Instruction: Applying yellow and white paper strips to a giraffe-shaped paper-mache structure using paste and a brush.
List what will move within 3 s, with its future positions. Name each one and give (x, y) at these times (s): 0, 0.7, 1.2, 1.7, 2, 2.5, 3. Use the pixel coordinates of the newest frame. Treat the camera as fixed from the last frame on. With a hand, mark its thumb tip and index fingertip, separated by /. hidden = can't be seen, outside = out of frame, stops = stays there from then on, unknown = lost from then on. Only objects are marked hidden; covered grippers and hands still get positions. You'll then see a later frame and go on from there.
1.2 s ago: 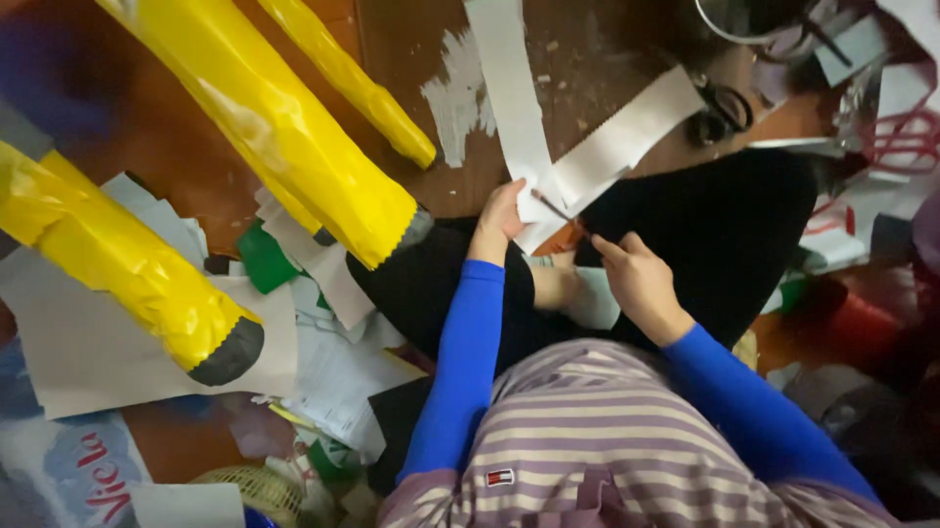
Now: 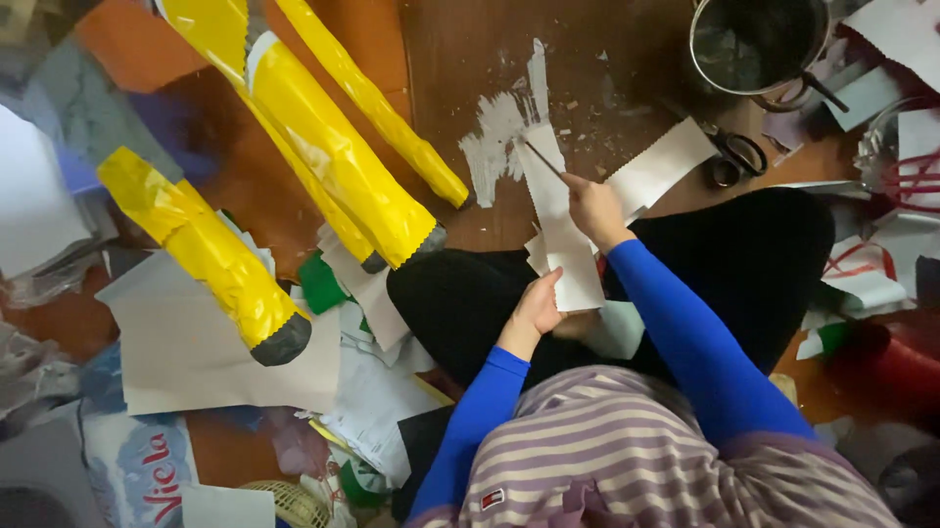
white paper strip: (560, 217) (559, 238) (529, 173) (282, 48) (135, 98) (144, 79) (190, 69)
yellow paper-mache giraffe: (235, 73) (235, 73) (235, 73) (235, 73) outside outside (47, 36)
left hand: (568, 261)/(577, 267) (572, 267)/(581, 264) (532, 186)/(514, 168) (174, 117)/(224, 88) (148, 92)/(224, 97) (171, 61)/(196, 36) (193, 76)/(206, 44)
right hand: (574, 189)/(561, 177) (656, 125)/(660, 118) (614, 159)/(573, 166) outside (214, 33)/(249, 31) (191, 30)/(235, 34) (199, 67)/(187, 45)

